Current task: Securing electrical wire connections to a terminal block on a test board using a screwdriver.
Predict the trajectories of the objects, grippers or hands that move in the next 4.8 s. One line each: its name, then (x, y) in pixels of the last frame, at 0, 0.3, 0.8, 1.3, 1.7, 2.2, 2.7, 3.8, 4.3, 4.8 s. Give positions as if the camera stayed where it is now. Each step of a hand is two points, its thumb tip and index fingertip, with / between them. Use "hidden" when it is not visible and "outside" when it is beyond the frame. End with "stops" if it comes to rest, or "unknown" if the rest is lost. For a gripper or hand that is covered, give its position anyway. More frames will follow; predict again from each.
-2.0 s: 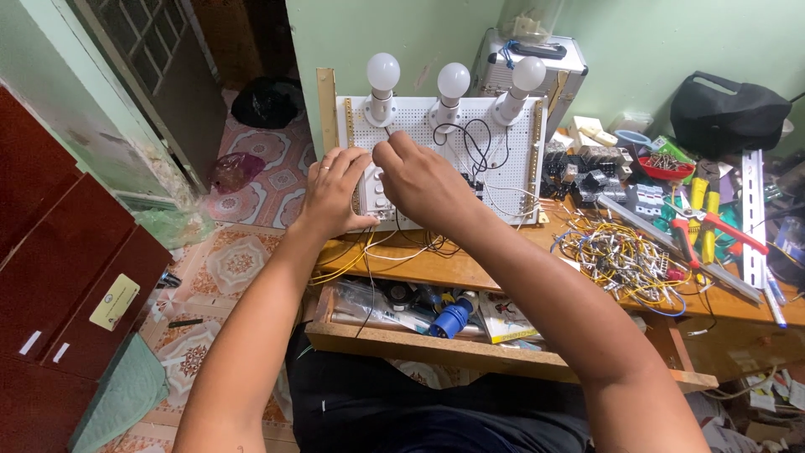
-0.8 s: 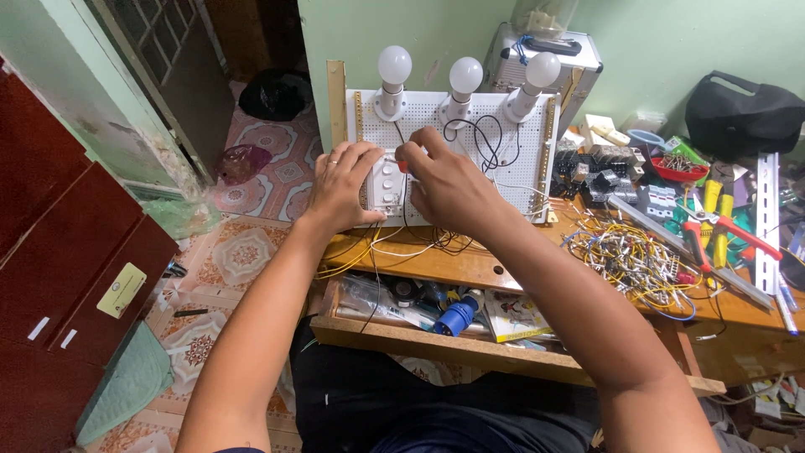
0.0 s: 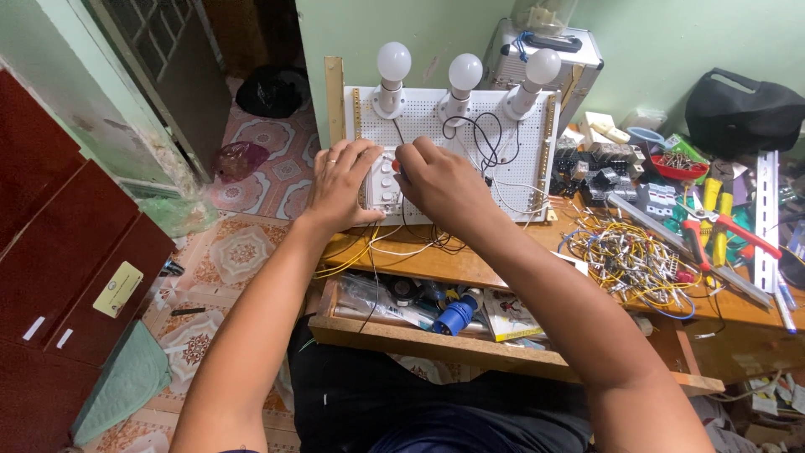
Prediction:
orange and blue screwdriver: (396, 165) (394, 162) (400, 160) (471, 228) (507, 252) (497, 258) (495, 259) (469, 247) (451, 226) (443, 229)
left hand: (379, 216)/(382, 150) (379, 215)/(381, 150) (382, 215)/(382, 151) (384, 218)/(380, 149) (384, 216)/(381, 148) (382, 214)/(383, 147) (390, 219)/(375, 144) (403, 216)/(373, 147) stops
right hand: (405, 171)/(405, 163) (397, 169)/(401, 155) (393, 157)/(406, 156) (469, 221)/(480, 219) (521, 245)/(519, 249) (507, 250)/(508, 252) (504, 250)/(507, 253) (478, 249)/(488, 243) (458, 228)/(468, 220) (445, 236)/(459, 226)

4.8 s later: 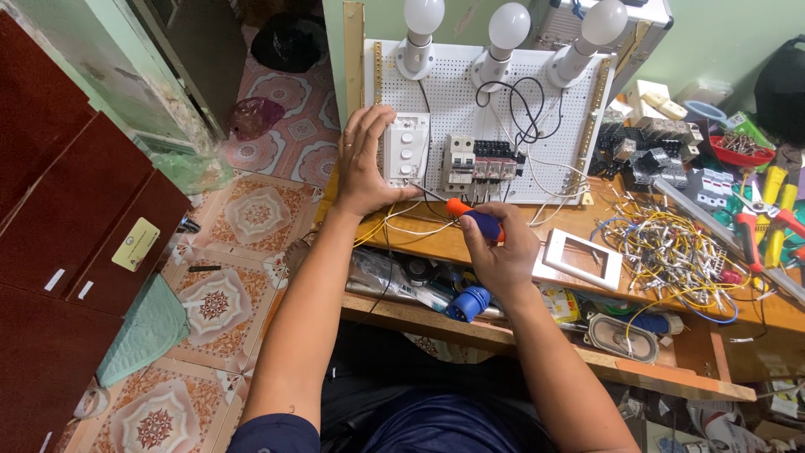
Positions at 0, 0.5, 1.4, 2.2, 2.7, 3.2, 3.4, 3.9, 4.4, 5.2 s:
orange and blue screwdriver: (464, 211) (459, 210) hidden hidden hidden hidden hidden (415, 198) (421, 194) (426, 190)
left hand: (421, 189)/(393, 113) (422, 190)/(395, 114) (417, 179)/(395, 114) (405, 168)/(391, 115) (409, 171)/(394, 115) (407, 172)/(393, 115) (408, 169)/(390, 116) (413, 172)/(392, 116) (410, 169)/(391, 115) (402, 172)/(396, 116)
right hand: (467, 220)/(482, 209) (464, 220)/(479, 209) (415, 203)/(424, 201) (399, 223)/(404, 197) (412, 221)/(391, 205) (414, 214)/(392, 202) (421, 209)/(398, 197) (417, 212)/(394, 195) (416, 213)/(395, 185) (420, 210)/(408, 187)

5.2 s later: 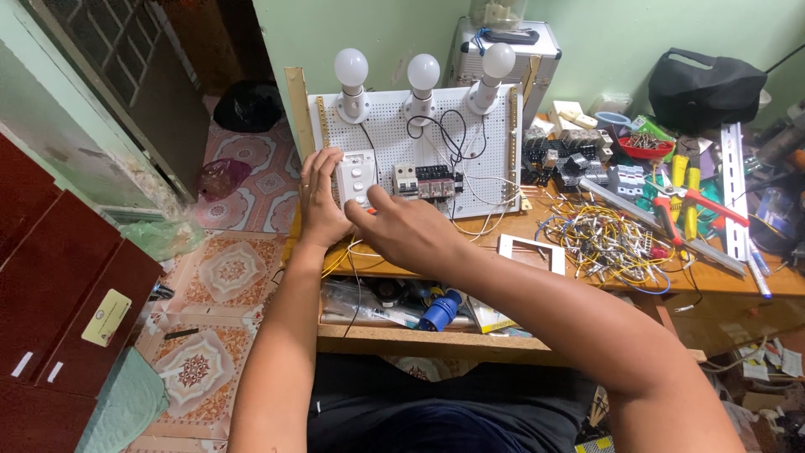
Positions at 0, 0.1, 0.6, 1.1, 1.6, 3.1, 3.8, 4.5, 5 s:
right hand: (369, 228)/(355, 210) (370, 228)/(348, 218) (371, 235)/(357, 216) (363, 226)/(351, 199) (373, 235)/(356, 217) (369, 240)/(355, 229) (367, 239)/(358, 226) (368, 239)/(358, 225) (370, 237)/(364, 221)

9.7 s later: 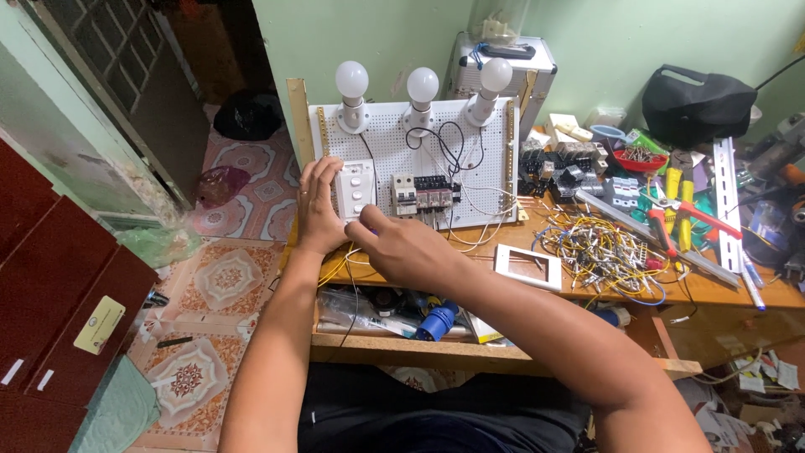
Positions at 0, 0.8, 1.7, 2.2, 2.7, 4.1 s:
left hand: (361, 213)/(340, 162) (365, 218)/(341, 161) (374, 224)/(341, 162) (369, 222)/(340, 162) (377, 224)/(340, 162) (368, 219)/(341, 164)
right hand: (367, 246)/(360, 234) (365, 237)/(359, 221) (374, 234)/(360, 215) (378, 241)/(356, 222) (372, 236)/(365, 220) (370, 244)/(361, 230)

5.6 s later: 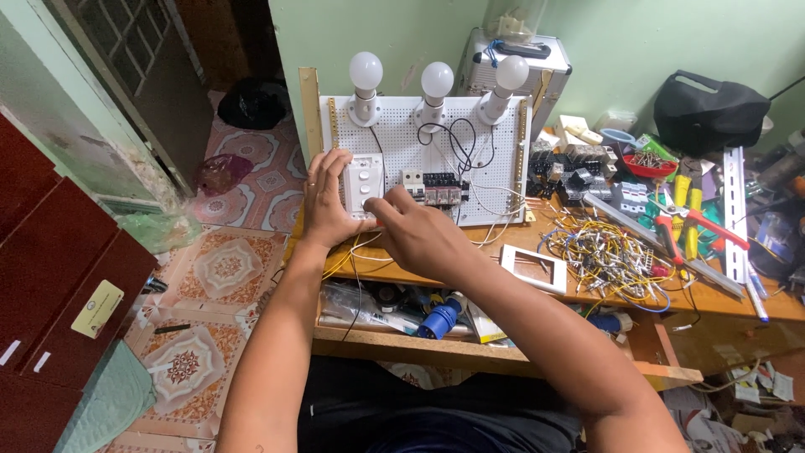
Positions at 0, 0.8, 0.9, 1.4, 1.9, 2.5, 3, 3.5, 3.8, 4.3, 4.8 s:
right hand: (381, 227)/(370, 209) (375, 231)/(375, 216) (383, 233)/(374, 221) (378, 227)/(383, 207) (384, 232)/(374, 211) (369, 237)/(374, 209) (377, 234)/(376, 208) (380, 234)/(381, 208) (380, 235)/(381, 207) (388, 234)/(380, 219) (373, 239)/(373, 225)

